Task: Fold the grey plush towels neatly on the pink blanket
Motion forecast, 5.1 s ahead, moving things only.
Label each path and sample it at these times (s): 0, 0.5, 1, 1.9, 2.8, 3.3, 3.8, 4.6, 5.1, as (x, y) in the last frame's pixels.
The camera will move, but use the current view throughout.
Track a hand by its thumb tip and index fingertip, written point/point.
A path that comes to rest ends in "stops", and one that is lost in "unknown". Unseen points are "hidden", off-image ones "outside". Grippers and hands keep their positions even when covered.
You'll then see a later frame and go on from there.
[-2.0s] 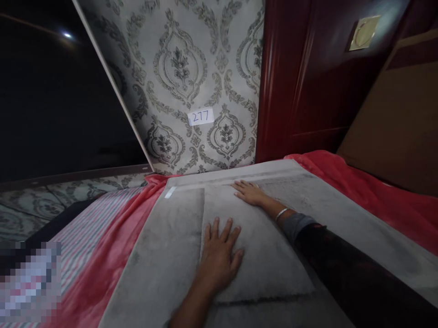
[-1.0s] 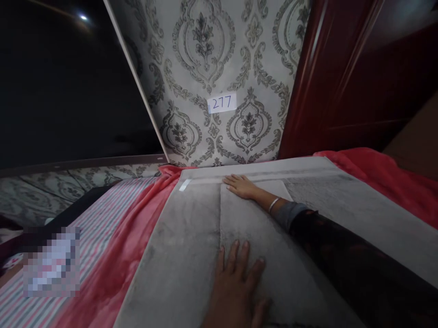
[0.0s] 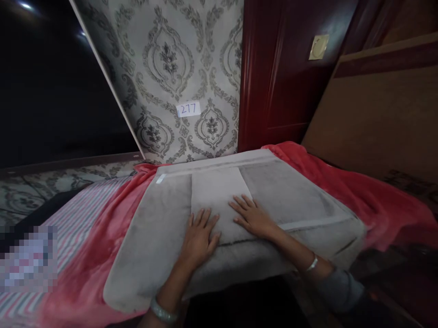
small grey plush towel: (250, 194) (250, 194) (250, 194) (250, 194) (250, 194) (250, 194) (250, 194) (251, 190) (242, 188)
left hand: (217, 232)/(219, 216) (219, 231)/(219, 215) (220, 214)/(223, 203) (237, 174)/(237, 167) (212, 177)/(214, 173) (228, 191)/(231, 182) (247, 207)/(248, 195) (252, 210)/(255, 199) (215, 167)/(223, 173)
right hand: (232, 220)/(228, 205) (244, 217)/(239, 203) (232, 233)/(223, 215) (234, 240)/(225, 218) (220, 250)/(208, 226) (218, 245)/(209, 224) (320, 215)/(314, 218) (323, 194)/(328, 196) (239, 201)/(227, 195)

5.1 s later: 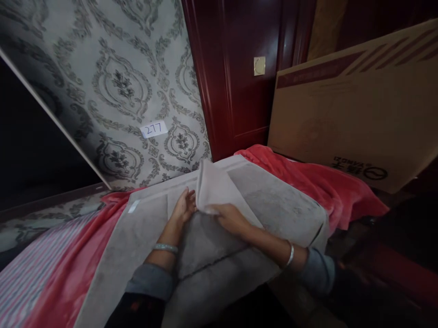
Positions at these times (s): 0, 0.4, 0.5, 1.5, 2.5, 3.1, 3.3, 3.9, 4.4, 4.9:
small grey plush towel: (219, 200) (216, 210) (215, 207) (212, 215) stops
left hand: (189, 185)/(199, 189) (199, 192)/(199, 190) (198, 192)/(197, 187) (190, 190)/(185, 185) (201, 188)/(199, 180) (221, 185)/(221, 179) (218, 181)/(219, 177) (201, 199)/(201, 190) (198, 195)/(191, 188) (203, 214)/(196, 200)
right hand: (215, 217)/(203, 213) (223, 241)/(204, 231) (224, 237)/(203, 227) (209, 253)/(199, 242) (209, 250)/(195, 236) (219, 241)/(205, 227) (219, 240)/(205, 226) (205, 245)/(195, 235) (204, 269)/(188, 253) (216, 238)/(209, 224)

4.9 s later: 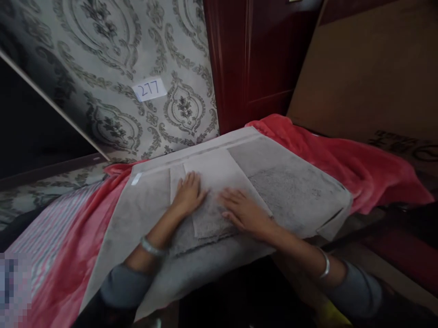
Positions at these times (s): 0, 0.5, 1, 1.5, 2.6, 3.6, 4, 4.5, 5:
left hand: (206, 191)/(199, 176) (219, 216)/(212, 196) (206, 236)/(205, 215) (198, 239)/(203, 220) (198, 237)/(200, 233) (198, 240)/(202, 240) (185, 198)/(191, 198) (189, 167)/(187, 165) (188, 164)/(187, 166)
right hand: (220, 218)/(212, 203) (236, 210)/(232, 192) (249, 210)/(244, 195) (242, 227)/(234, 214) (220, 223)/(210, 218) (220, 228)/(201, 223) (222, 230)/(202, 224) (221, 234)/(206, 231) unknown

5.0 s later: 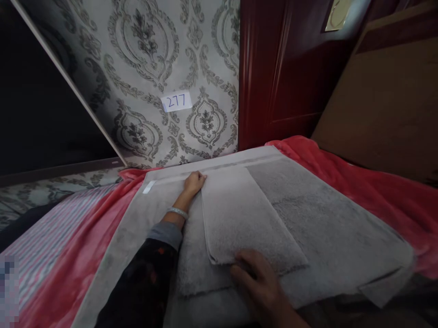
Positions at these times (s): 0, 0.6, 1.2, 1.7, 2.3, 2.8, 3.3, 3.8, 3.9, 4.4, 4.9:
left hand: (204, 177)/(202, 179) (207, 178)/(205, 180) (202, 178)/(202, 178) (228, 203)/(222, 187) (243, 255)/(241, 224) (241, 257)/(242, 227) (231, 254)/(235, 233) (230, 272)/(233, 240) (229, 271)/(233, 241) (231, 270)/(231, 244) (219, 284)/(215, 255)

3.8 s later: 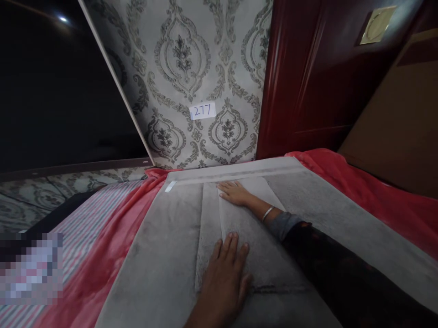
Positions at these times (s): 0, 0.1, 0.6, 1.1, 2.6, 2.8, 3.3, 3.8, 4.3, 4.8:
left hand: (246, 276)/(250, 246) (244, 275)/(250, 246) (248, 274)/(248, 249) (234, 286)/(232, 257) (233, 290)/(234, 268) (232, 290)/(234, 269) (218, 290)/(221, 268) (212, 228)/(218, 220) (209, 224)/(215, 215) (252, 256)/(253, 233)
right hand: (220, 195)/(216, 187) (219, 193)/(216, 185) (214, 200)/(211, 188) (205, 204)/(202, 195) (197, 200)/(194, 193) (197, 196)/(194, 190) (209, 251)/(199, 234) (209, 275)/(197, 251) (239, 291)/(225, 257) (281, 258)/(272, 235)

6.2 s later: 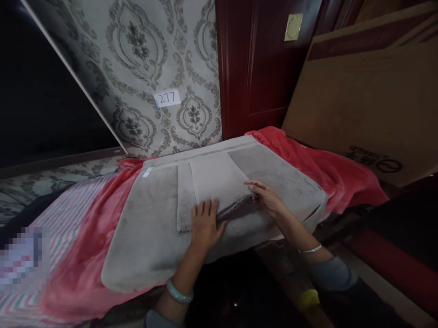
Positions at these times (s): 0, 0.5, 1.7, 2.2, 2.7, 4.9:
small grey plush towel: (214, 187) (212, 185) (210, 156) (196, 182) (198, 190) (200, 196)
left hand: (222, 219)/(217, 200) (209, 213)/(215, 201) (193, 121)/(187, 124) (174, 147)/(175, 142) (168, 189)/(165, 182) (170, 177)/(167, 173)
right hand: (248, 187)/(245, 183) (255, 187)/(246, 183) (245, 195)/(246, 177) (232, 194)/(231, 194) (229, 194)/(231, 193) (235, 201)/(233, 194)

